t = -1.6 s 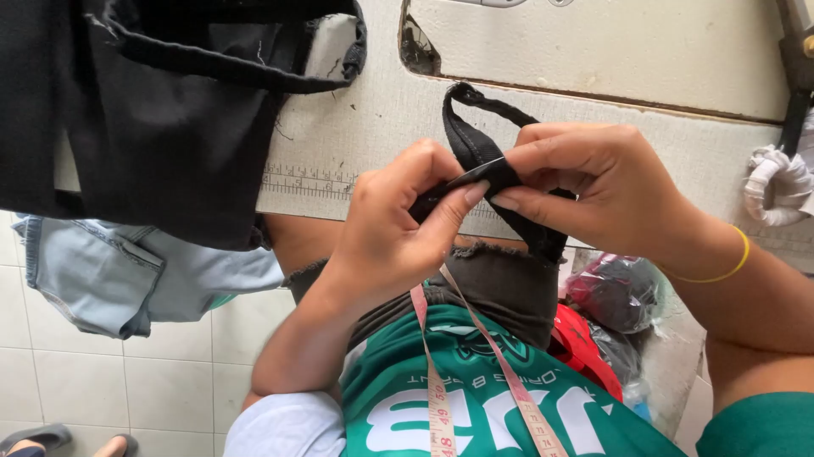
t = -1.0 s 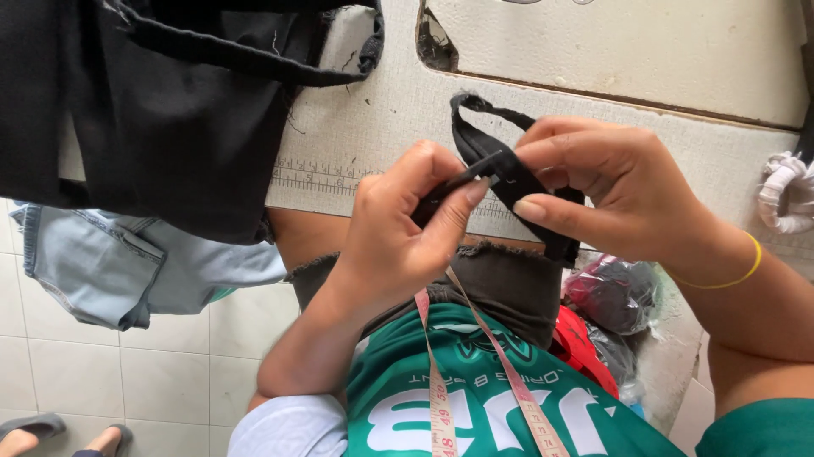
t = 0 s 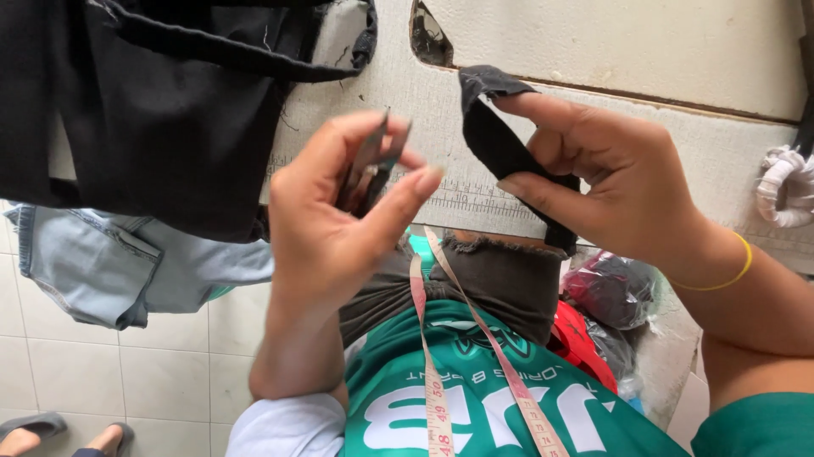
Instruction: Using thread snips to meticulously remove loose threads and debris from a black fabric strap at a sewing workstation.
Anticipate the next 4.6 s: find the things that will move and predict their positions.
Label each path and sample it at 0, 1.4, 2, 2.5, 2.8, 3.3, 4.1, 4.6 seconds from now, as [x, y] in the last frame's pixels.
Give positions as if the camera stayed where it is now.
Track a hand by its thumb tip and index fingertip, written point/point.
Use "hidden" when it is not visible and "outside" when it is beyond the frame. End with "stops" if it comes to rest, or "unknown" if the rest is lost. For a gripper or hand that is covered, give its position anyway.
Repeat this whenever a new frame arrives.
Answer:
black thread snips: [373, 165] [390, 127] [479, 192] [453, 198] [464, 203] [426, 197] [461, 194] [461, 205]
black fabric strap loop: [504, 152] [498, 143] [490, 137] [485, 159] [483, 165] [481, 164] [492, 158] [495, 157]
left hand: [433, 175]/[405, 133] [448, 113]/[423, 133] [495, 192]/[485, 186] [472, 202]/[441, 168] [485, 204]/[467, 132] [448, 198]/[420, 167] [467, 198]/[455, 132] [467, 213]/[445, 129]
right hand: [507, 185]/[503, 101] [555, 152]/[535, 169] [565, 140]/[544, 137] [516, 188]/[519, 170] [513, 193]/[494, 174] [519, 203]/[496, 176] [502, 201]/[483, 172] [517, 194]/[505, 175]

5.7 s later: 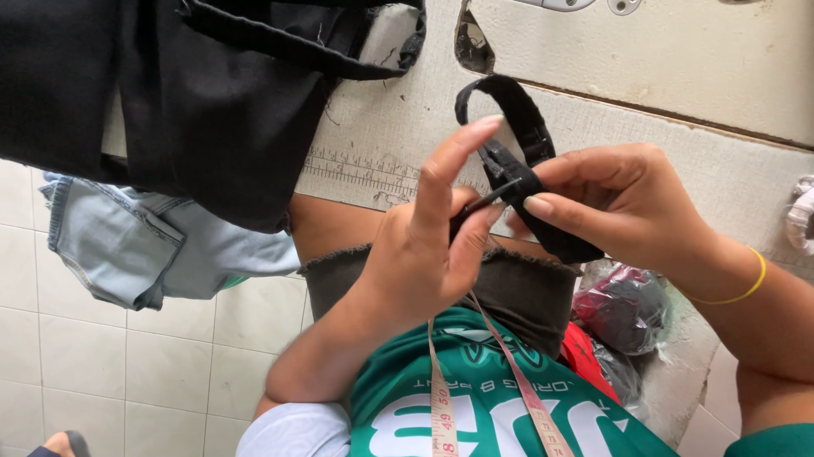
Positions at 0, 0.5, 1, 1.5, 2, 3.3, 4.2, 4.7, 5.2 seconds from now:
black thread snips: [480, 203] [495, 204] [466, 195] [490, 197] [471, 201] [501, 146] [456, 131] [545, 178] [543, 178]
black fabric strap loop: [516, 175] [521, 173] [521, 176] [524, 170] [528, 179] [532, 181] [535, 156] [581, 130] [574, 137]
left hand: [489, 213]/[476, 133] [497, 208]/[485, 136] [483, 195]/[460, 117] [499, 201]/[490, 117] [494, 199]/[481, 127] [523, 161]/[522, 65] [482, 117]/[495, 88] [563, 187]/[543, 159] [567, 182]/[544, 165]
right hand: [539, 212]/[517, 193] [526, 219]/[515, 192] [540, 226]/[531, 185] [526, 206]/[516, 187] [533, 218]/[514, 196] [545, 185]/[542, 199] [544, 175]/[570, 190] [571, 157]/[589, 181] [562, 164]/[557, 175]

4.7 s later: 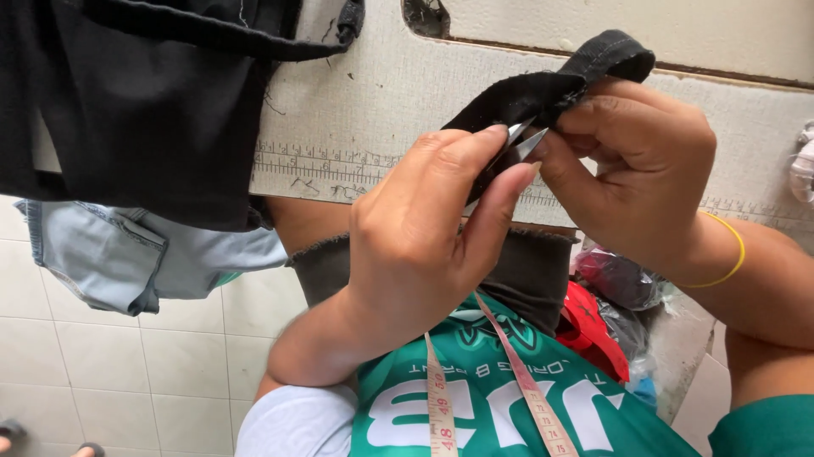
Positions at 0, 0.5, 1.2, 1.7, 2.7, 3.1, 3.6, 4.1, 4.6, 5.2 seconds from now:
black thread snips: [502, 159] [500, 160] [476, 123] [454, 119] [445, 166] [425, 172] [441, 178] [431, 179] [430, 154] [436, 88]
black fabric strap loop: [547, 95] [538, 105] [527, 103] [519, 97] [519, 122] [516, 131] [517, 123] [518, 131] [521, 132] [492, 120]
left hand: [523, 168]/[499, 137] [526, 162]/[500, 144] [509, 113]/[501, 118] [494, 135]/[450, 48] [500, 148]/[467, 162] [489, 158]/[430, 183] [490, 159]/[462, 168] [498, 158]/[440, 180] [500, 183]/[481, 115] [472, 76]/[462, 93]
right hand: [543, 125]/[565, 151] [533, 135]/[528, 147] [506, 146]/[512, 156] [520, 123]/[530, 139] [522, 143]/[515, 155] [509, 161]/[510, 167] [524, 148]/[519, 158] [525, 169]/[510, 165] [535, 170]/[549, 182] [519, 135]/[521, 133]

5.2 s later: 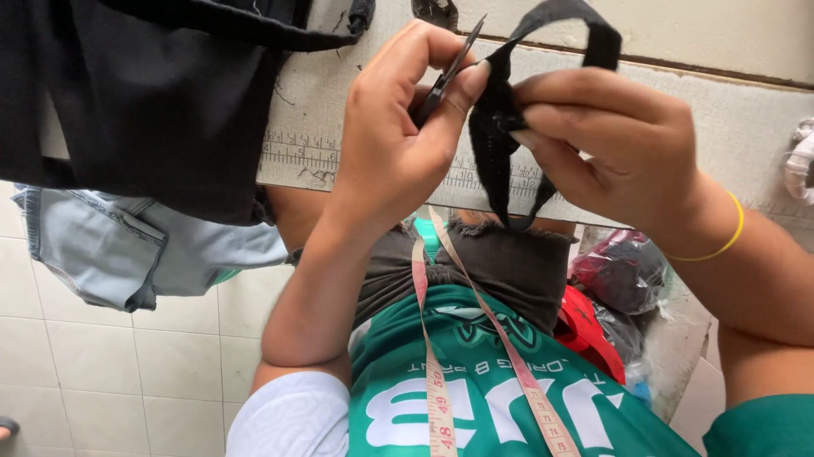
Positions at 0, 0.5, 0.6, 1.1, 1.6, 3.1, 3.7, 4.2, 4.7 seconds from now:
black thread snips: [445, 79] [437, 139] [429, 141] [449, 127] [461, 74] [503, 133] [455, 97] [438, 116] [440, 117]
black fabric strap loop: [499, 112] [509, 135] [506, 130] [529, 80] [543, 85] [569, 75] [560, 77] [520, 101] [493, 44]
left hand: [480, 67]/[471, 84] [482, 154]/[485, 143] [477, 149]/[478, 141] [507, 117]/[488, 119] [510, 71]/[504, 91] [527, 119]/[503, 128] [547, 135]/[505, 29] [496, 122]/[476, 147] [513, 103]/[490, 111]
right hand: [524, 128]/[526, 126] [521, 109]/[504, 85] [561, 99]/[534, 102] [560, 100]/[556, 118] [522, 125]/[534, 150] [535, 118]/[549, 149] [526, 132]/[587, 159] [628, 20]/outside [528, 138]/[529, 114]

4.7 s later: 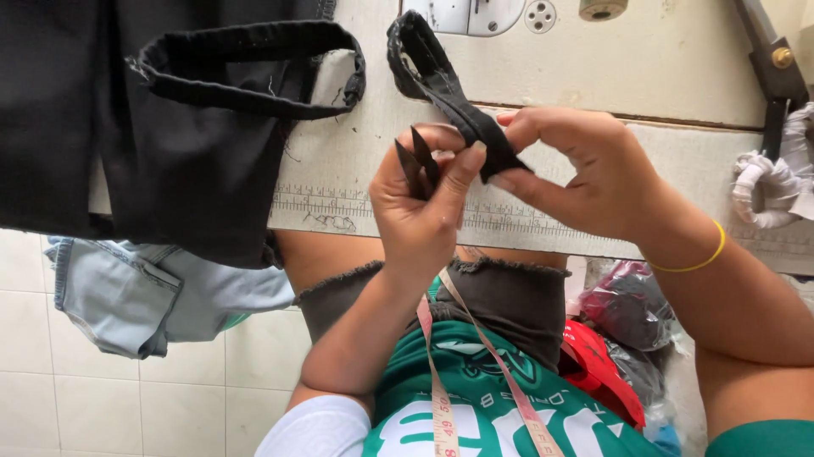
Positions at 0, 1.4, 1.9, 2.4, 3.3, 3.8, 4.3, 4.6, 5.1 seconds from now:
black thread snips: [418, 166] [457, 181] [443, 188] [451, 186] [253, 146] [419, 214] [431, 208] [446, 202] [425, 200]
black fabric strap loop: [458, 108] [459, 137] [463, 150] [477, 149] [446, 209] [468, 178] [464, 171] [470, 167] [475, 170]
left hand: [476, 153]/[459, 160] [469, 189]/[463, 189] [462, 188]/[448, 195] [462, 193]/[453, 186] [261, 137]/[225, 153] [430, 216]/[416, 220] [442, 210]/[431, 198] [455, 208]/[430, 177] [447, 199]/[400, 186]
right hand: [496, 179]/[494, 160] [500, 169]/[488, 163] [502, 191]/[484, 182] [492, 190]/[477, 157] [491, 251]/[447, 197] [487, 209]/[464, 178] [484, 208]/[464, 193] [482, 206]/[473, 192] [491, 211]/[469, 183]

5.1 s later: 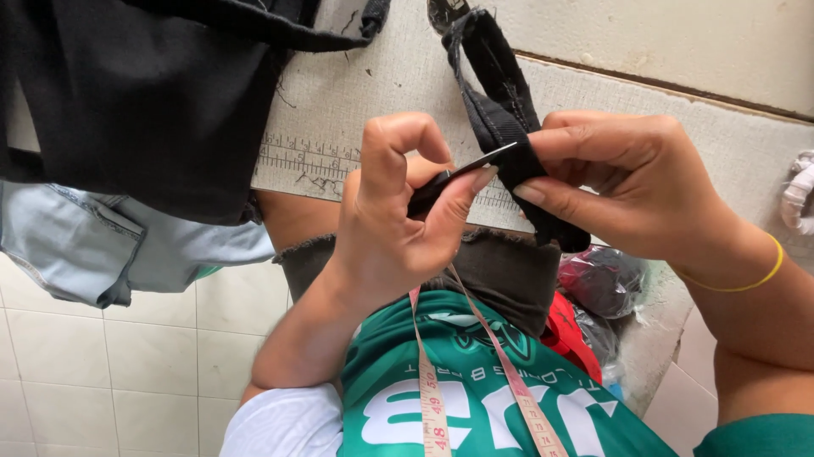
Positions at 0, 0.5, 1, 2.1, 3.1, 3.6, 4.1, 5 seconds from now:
black thread snips: [455, 175] [490, 172] [446, 179] [458, 163] [355, 122] [438, 112] [457, 135] [483, 173]
black fabric strap loop: [511, 140] [520, 131] [510, 150] [516, 147] [486, 168] [507, 135] [525, 130] [535, 101]
left hand: [481, 175]/[427, 155] [500, 180]/[476, 140] [475, 181]/[426, 151] [485, 167]/[437, 102] [382, 110]/[286, 14] [501, 120]/[426, 4] [528, 147]/[434, 27] [497, 171]/[488, 119]
right hand: [524, 192]/[502, 155] [533, 172]/[529, 156] [519, 194]/[503, 171] [523, 180]/[503, 149] [502, 199]/[479, 142] [550, 138]/[542, 108] [532, 226]/[538, 154] [567, 141]/[539, 124]

